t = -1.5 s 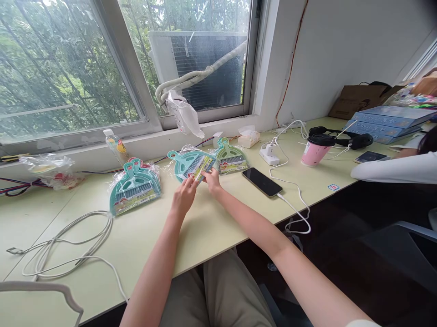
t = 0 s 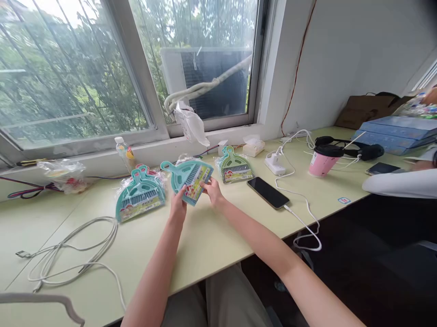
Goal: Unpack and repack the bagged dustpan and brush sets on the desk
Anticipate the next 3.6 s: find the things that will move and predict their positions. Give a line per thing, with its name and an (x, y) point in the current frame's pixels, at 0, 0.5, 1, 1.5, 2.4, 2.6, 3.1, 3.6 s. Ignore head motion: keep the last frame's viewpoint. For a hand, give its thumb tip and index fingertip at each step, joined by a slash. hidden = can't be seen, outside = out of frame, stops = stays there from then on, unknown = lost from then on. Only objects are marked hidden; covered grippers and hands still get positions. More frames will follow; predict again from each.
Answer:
bagged teal dustpan and brush set: (190, 177) (196, 177) (195, 175) (196, 177) (190, 177) (178, 177) (189, 182) (189, 182)
left hand: (186, 184)/(184, 182) (193, 186)/(191, 183) (193, 185)/(190, 181) (195, 189)/(193, 184) (187, 189)/(184, 185) (174, 189)/(172, 187) (182, 195)/(180, 194) (183, 195)/(182, 194)
right hand: (198, 182)/(202, 178) (202, 181)/(205, 177) (203, 181)/(205, 178) (205, 181)/(206, 178) (204, 177)/(203, 178) (211, 175)/(203, 167) (205, 179)/(204, 181) (202, 177)/(206, 170)

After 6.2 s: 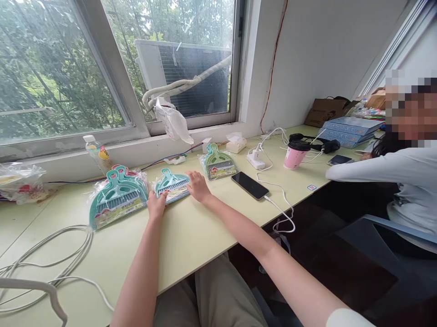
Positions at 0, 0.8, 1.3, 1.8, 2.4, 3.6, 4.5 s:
bagged teal dustpan and brush set: (173, 186) (180, 182) (183, 178) (182, 176) (181, 175) (186, 169) (186, 169)
left hand: (167, 191)/(158, 188) (166, 189)/(159, 185) (166, 194)/(167, 191) (178, 192)/(177, 190) (179, 196)/(182, 184) (173, 185)/(171, 174) (106, 217)/(99, 217)
right hand: (187, 184)/(182, 175) (189, 186)/(186, 186) (193, 186)/(183, 185) (185, 188)/(177, 187) (185, 189)/(176, 184) (178, 188)/(177, 191) (179, 189)/(178, 192)

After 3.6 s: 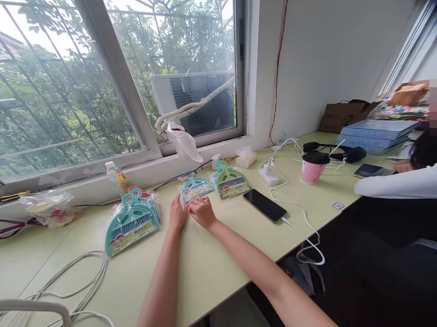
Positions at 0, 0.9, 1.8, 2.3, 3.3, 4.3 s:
teal dustpan: (132, 225) (132, 225) (173, 208) (165, 205) (168, 211) (182, 209)
small teal hand brush: (132, 223) (132, 223) (173, 207) (165, 204) (167, 211) (184, 208)
colorful label card: (133, 237) (133, 237) (170, 225) (169, 217) (179, 215) (197, 210)
clear plastic bag: (132, 226) (132, 226) (172, 210) (165, 206) (166, 211) (84, 240)
left hand: (185, 206)/(183, 194) (123, 241)/(117, 241) (155, 219)/(144, 214) unknown
right hand: (190, 209)/(189, 212) (191, 210)/(190, 214) (176, 226)/(181, 231) (180, 210)/(181, 215) (186, 206)/(188, 204) (192, 202)/(196, 201)

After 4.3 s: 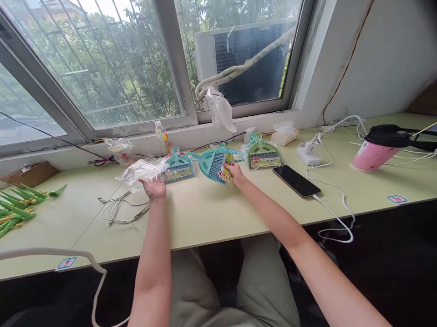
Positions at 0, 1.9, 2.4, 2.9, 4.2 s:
teal dustpan: (212, 164) (199, 190) (199, 193) (202, 193) (224, 196)
small teal hand brush: (214, 164) (237, 163) (233, 186) (237, 177) (226, 196)
clear plastic bag: (142, 172) (141, 182) stops
left hand: (139, 173)/(147, 171) (186, 172)/(188, 175) (187, 178)/(187, 184) (190, 180)/(189, 188) (205, 184)/(213, 180)
right hand: (221, 162)/(225, 162) (229, 147)/(238, 155) (227, 178)/(231, 175) (225, 169)/(228, 171) (214, 188)/(218, 187)

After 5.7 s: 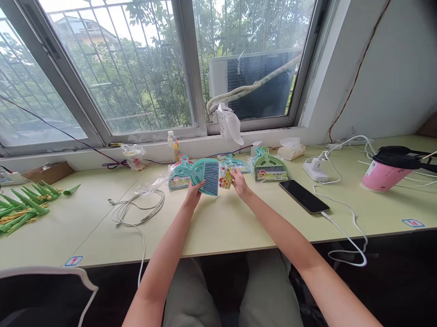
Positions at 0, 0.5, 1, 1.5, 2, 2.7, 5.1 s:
teal dustpan: (204, 175) (208, 176) (211, 177) (212, 179) (211, 177) (217, 174) (209, 177)
small teal hand brush: (207, 176) (209, 174) (212, 175) (212, 177) (211, 175) (217, 173) (210, 175)
clear plastic bag: (152, 186) (152, 186) (152, 186) (152, 186) (152, 186) (177, 170) (206, 175)
left hand: (206, 180)/(199, 174) (213, 185)/(204, 174) (215, 188)/(207, 177) (214, 185)/(204, 175) (197, 174)/(198, 176) (181, 183)/(191, 180) (198, 177)/(189, 168)
right hand: (228, 169)/(227, 166) (221, 172)/(224, 178) (220, 179)/(227, 178) (220, 178)/(219, 180) (219, 179)/(219, 178) (225, 178)/(226, 176) (217, 179)/(218, 178)

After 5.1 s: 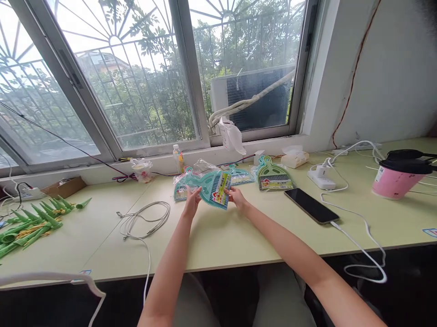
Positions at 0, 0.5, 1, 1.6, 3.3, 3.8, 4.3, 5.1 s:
teal dustpan: (214, 187) (218, 183) (220, 182) (220, 180) (220, 183) (218, 180) (240, 173) (238, 173)
small teal hand brush: (214, 185) (218, 181) (220, 180) (220, 179) (220, 181) (218, 179) (240, 171) (238, 172)
colorful label card: (221, 188) (226, 188) (227, 187) (227, 187) (224, 190) (221, 188) (242, 179) (240, 180)
clear plastic bag: (210, 185) (216, 183) (219, 182) (220, 180) (221, 183) (218, 180) (240, 173) (238, 173)
left hand: (202, 187)/(194, 179) (217, 193)/(216, 184) (220, 193)/(221, 189) (219, 190)/(218, 187) (215, 192)/(210, 180) (212, 187)/(200, 180) unknown

